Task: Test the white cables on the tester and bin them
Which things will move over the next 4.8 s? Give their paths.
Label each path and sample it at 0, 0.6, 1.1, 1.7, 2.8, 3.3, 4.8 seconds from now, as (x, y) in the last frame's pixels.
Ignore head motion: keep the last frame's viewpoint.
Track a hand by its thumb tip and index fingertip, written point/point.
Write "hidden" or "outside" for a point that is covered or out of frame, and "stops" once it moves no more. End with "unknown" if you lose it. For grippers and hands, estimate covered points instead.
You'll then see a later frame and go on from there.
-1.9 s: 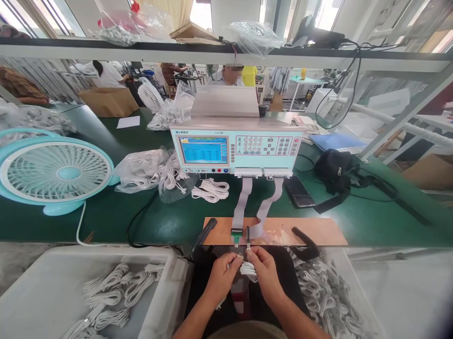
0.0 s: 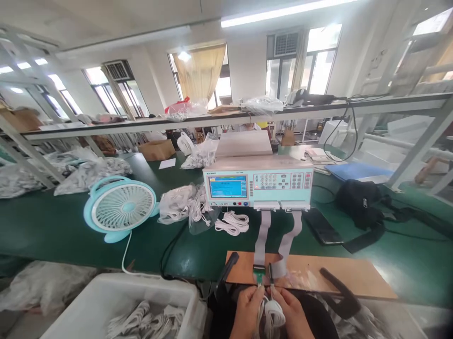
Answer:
coiled white cable: (259, 320) (260, 336) outside outside outside (275, 324) (269, 316)
left hand: (264, 285)/(267, 301) (267, 291)/(267, 300) (282, 317)/(282, 315) outside outside (270, 306)/(270, 308) (262, 291)/(261, 311)
right hand: (272, 289)/(267, 294) (270, 291)/(273, 303) outside outside outside (275, 294)/(276, 305) (271, 290)/(272, 303)

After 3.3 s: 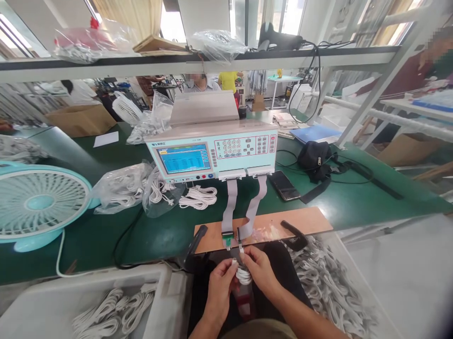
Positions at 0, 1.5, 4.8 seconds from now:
left hand: (238, 263)/(239, 263) (230, 253)/(230, 269) (250, 265)/(250, 269)

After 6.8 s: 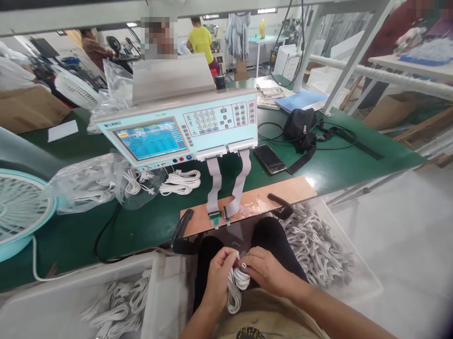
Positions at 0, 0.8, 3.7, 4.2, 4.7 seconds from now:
coiled white cable: (241, 277) (232, 247) hidden hidden hidden
coiled white cable: (233, 295) (216, 275) (257, 276) (249, 266) (244, 267)
left hand: (236, 253)/(236, 259) (225, 240)/(226, 236) (251, 232)/(253, 246) (238, 245)/(238, 251) (245, 265)/(246, 270)
right hand: (244, 268)/(239, 268) (226, 229)/(229, 238) (322, 216)/(320, 219) (255, 278)/(252, 265) (248, 281)/(245, 271)

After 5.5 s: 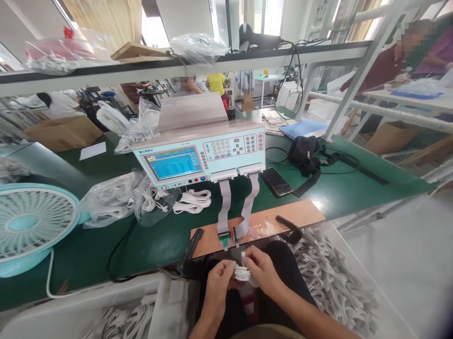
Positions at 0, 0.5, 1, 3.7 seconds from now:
left hand: (236, 262)/(237, 271) (237, 261)/(235, 259) (236, 259)/(240, 262) (162, 312)/(161, 315)
right hand: (245, 257)/(248, 265) (240, 253)/(242, 260) (239, 252)/(242, 260) (232, 253)/(236, 248)

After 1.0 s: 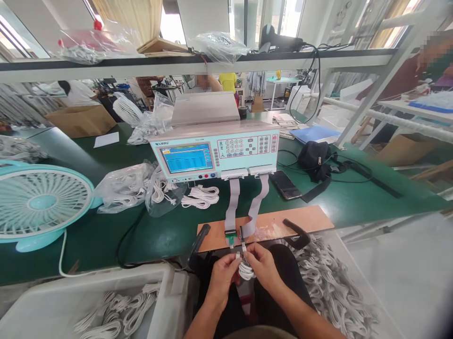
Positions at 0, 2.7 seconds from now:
left hand: (243, 257)/(246, 261) (163, 302)/(161, 304)
right hand: (245, 251)/(248, 259) (238, 251)/(241, 247)

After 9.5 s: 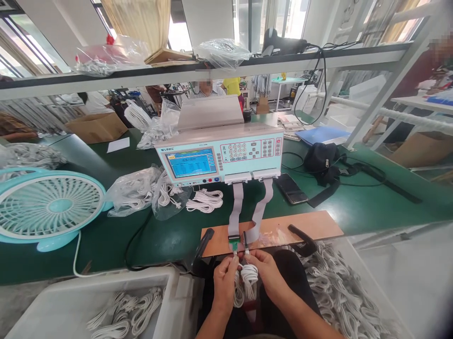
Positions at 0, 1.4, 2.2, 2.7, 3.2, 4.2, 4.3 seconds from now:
coiled white cable: (238, 292) (240, 306) (278, 309) (258, 322) (244, 309) (249, 279) (249, 278)
left hand: (238, 257)/(239, 271) (243, 258)/(244, 267) (271, 271)/(271, 287) (260, 299)/(256, 307) (248, 288)/(243, 299) (243, 271)/(244, 266) (243, 265)/(245, 269)
right hand: (247, 255)/(245, 259) (247, 258)/(250, 266) (293, 310)/(283, 305) (267, 310)/(267, 315) (249, 313)/(250, 309) (250, 259)/(250, 266) (249, 258)/(249, 266)

